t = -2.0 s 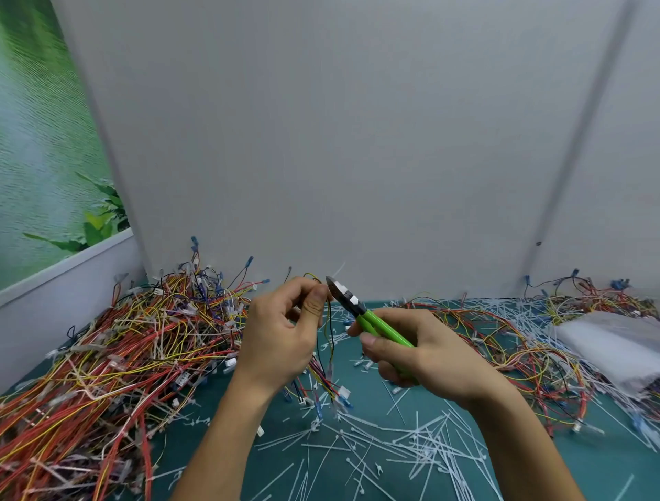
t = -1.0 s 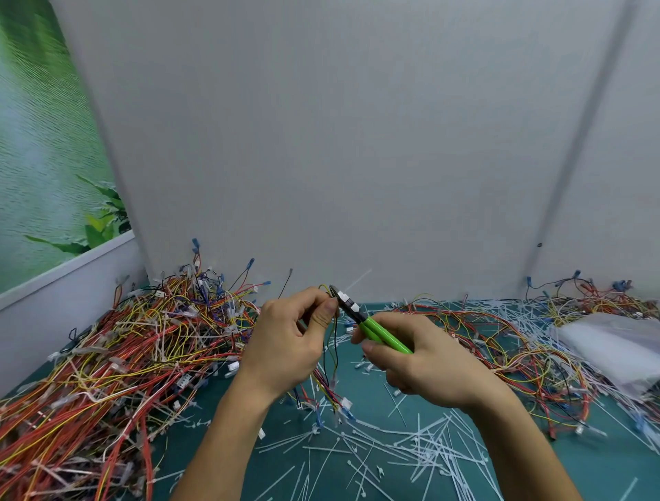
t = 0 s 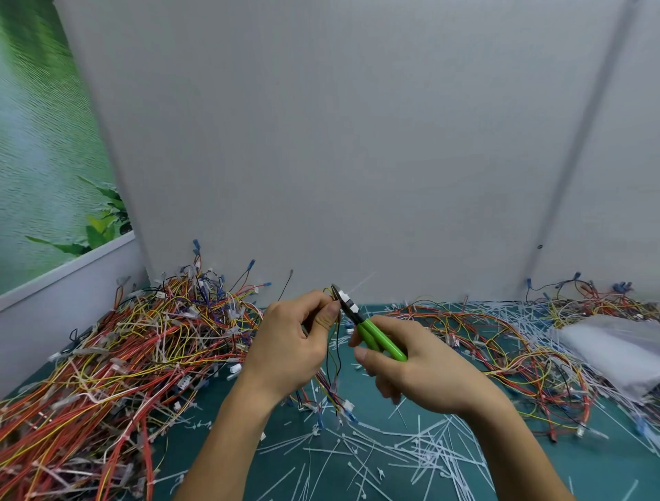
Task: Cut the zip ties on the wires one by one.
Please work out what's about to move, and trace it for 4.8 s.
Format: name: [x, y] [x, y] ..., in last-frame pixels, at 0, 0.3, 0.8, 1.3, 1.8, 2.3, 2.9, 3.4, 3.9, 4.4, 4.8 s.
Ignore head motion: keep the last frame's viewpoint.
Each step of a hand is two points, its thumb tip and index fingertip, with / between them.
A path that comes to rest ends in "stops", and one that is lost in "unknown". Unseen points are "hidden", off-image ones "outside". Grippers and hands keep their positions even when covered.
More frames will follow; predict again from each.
right hand: [354, 350]/[353, 349] [358, 344]/[363, 351] [354, 348]/[355, 348] [352, 336]/[365, 353] [356, 337]/[372, 352] [354, 336]/[366, 351] [349, 336]/[360, 347] [349, 342]/[354, 347] [343, 349]/[350, 347] [350, 347]/[363, 353] [343, 348]/[358, 353]

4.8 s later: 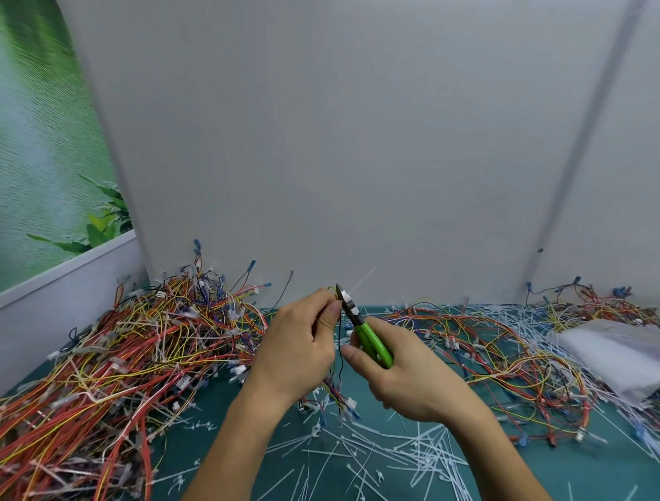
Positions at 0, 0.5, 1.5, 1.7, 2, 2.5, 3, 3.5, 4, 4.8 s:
left hand: [339, 304]/[340, 323] [341, 298]/[350, 320] [342, 298]/[343, 321] [345, 298]/[350, 320] [348, 298]/[358, 319] [340, 295]/[344, 310] stops
right hand: [344, 349]/[359, 355] [339, 351]/[350, 349] [338, 351]/[351, 349] [346, 343]/[357, 348] [349, 344]/[362, 350] [345, 344]/[352, 347] [342, 350]/[348, 342] [341, 346]/[350, 345] [342, 349]/[347, 344] [348, 342]/[355, 349]

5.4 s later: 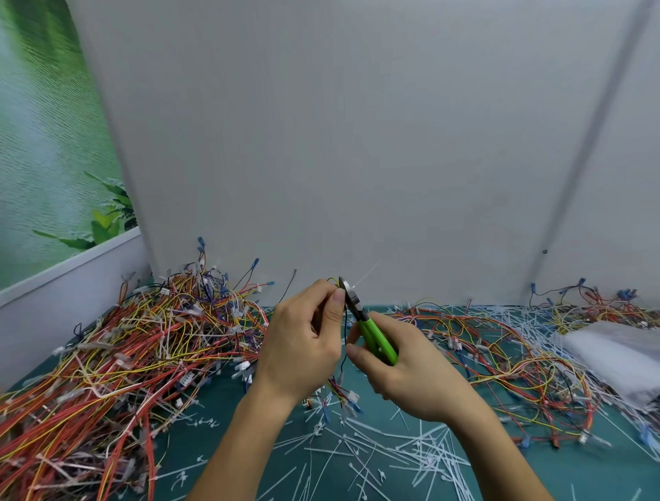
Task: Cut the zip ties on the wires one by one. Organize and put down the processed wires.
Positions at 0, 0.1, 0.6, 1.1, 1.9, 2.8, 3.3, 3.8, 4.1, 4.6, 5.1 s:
green-handled wire cutters: [368, 326] [367, 326] [367, 327] [372, 325] [400, 375] [380, 415] [390, 409] stops
multicolored wire harness: [334, 381] [332, 381] [332, 382] [331, 379] [323, 357] [319, 360] [344, 321] [364, 275] [369, 274] [360, 280] [359, 295]
left hand: [342, 291]/[343, 311] [339, 290]/[342, 310] [342, 291]/[344, 311] [339, 287]/[340, 309] [321, 278]/[334, 302] [306, 277]/[310, 310] [342, 291]/[365, 329] [372, 322]/[382, 360] [386, 361]/[393, 383] [365, 302]/[387, 308] [362, 291]/[375, 292]
right hand: [348, 346]/[355, 348] [348, 346]/[355, 350] [349, 346]/[358, 351] [357, 342]/[363, 348] [393, 385]/[408, 383] [357, 387]/[364, 356] [353, 315]/[345, 312] [421, 283]/[395, 275] [453, 270]/[412, 271] [398, 312]/[397, 288] [382, 323]/[382, 314]

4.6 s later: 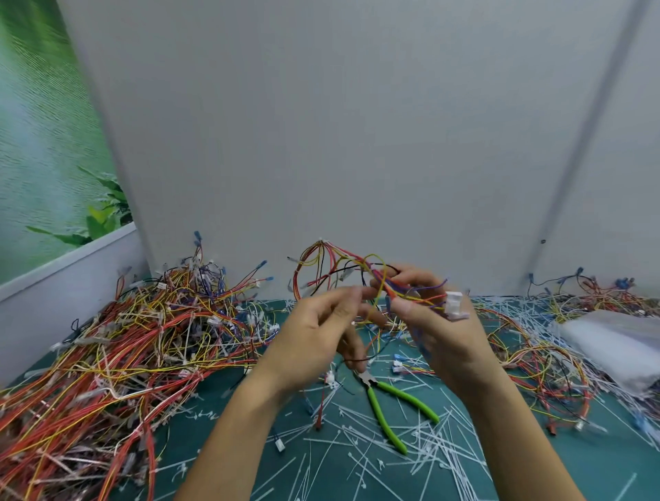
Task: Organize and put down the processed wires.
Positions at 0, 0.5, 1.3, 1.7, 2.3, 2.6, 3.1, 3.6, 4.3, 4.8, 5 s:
multicolored wire harness: [356, 271] [356, 286] [392, 278] [380, 272] [381, 281] [384, 280] [353, 292] [339, 306] [375, 306] [376, 304] [365, 304]
left hand: [361, 293]/[384, 299] [359, 282]/[372, 283] [363, 318]/[387, 309] [373, 323]/[384, 318] [366, 294]/[367, 300] [373, 307]/[381, 298] [319, 263]/[350, 275] [328, 271]/[345, 263] [309, 263]/[334, 265] [356, 288]/[376, 292] [364, 294]/[377, 307]
right hand: [394, 302]/[393, 278] [379, 313]/[378, 304] [412, 266]/[397, 260] [394, 294]/[389, 269] [400, 283]/[387, 280] [402, 283]/[387, 277] [372, 315]/[360, 306] [350, 328]/[356, 318] [387, 314]/[384, 308] [388, 300]/[385, 293] [366, 314]/[364, 304]

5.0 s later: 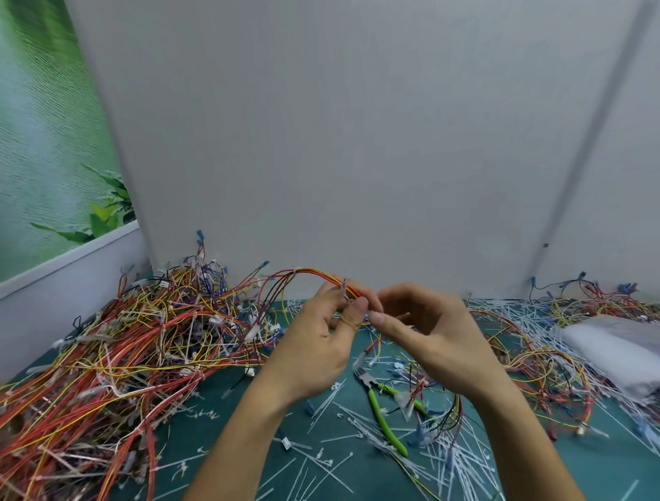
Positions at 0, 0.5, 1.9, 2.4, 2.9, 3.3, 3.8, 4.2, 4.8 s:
multicolored wire harness: [368, 306] [389, 285] [381, 289] [391, 286] [394, 288] [393, 284] [404, 286] [394, 277] [345, 316]
left hand: [367, 296]/[380, 309] [306, 259]/[328, 252] [311, 263]/[315, 294] [315, 263]/[324, 272] [292, 265]/[305, 271] [291, 266]/[301, 267] [358, 298]/[356, 297] [336, 288]/[344, 281] [275, 258]/[288, 249]
right hand: [369, 315]/[368, 306] [405, 284]/[395, 285] [406, 286]/[392, 295] [416, 276]/[404, 291] [417, 279]/[405, 285] [413, 284]/[410, 286] [423, 281]/[422, 291] [405, 283]/[404, 282] [364, 399]/[354, 369]

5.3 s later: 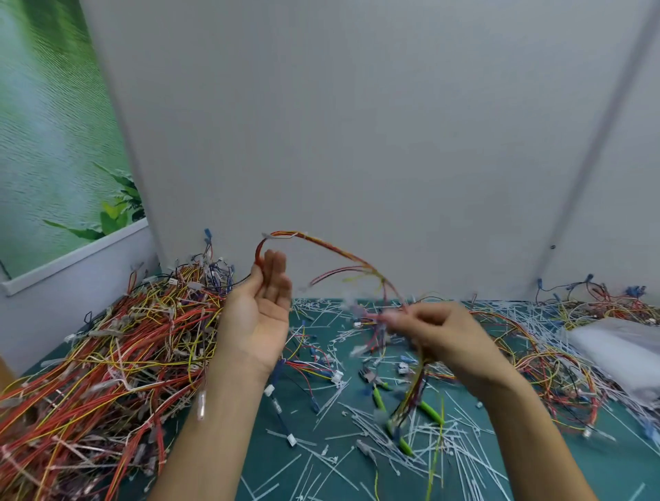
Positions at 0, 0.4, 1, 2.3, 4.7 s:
multicolored wire harness: [371, 274] [392, 259] [378, 278] [366, 275] [362, 250]
left hand: [265, 265]/[276, 253] [284, 272]/[288, 260] [356, 282]/[353, 267] [308, 286]/[310, 288] [319, 286]/[325, 267]
right hand: [384, 317]/[386, 330] [437, 283]/[430, 251] [421, 293]/[412, 256] [437, 275]/[421, 288] [426, 287]/[419, 278]

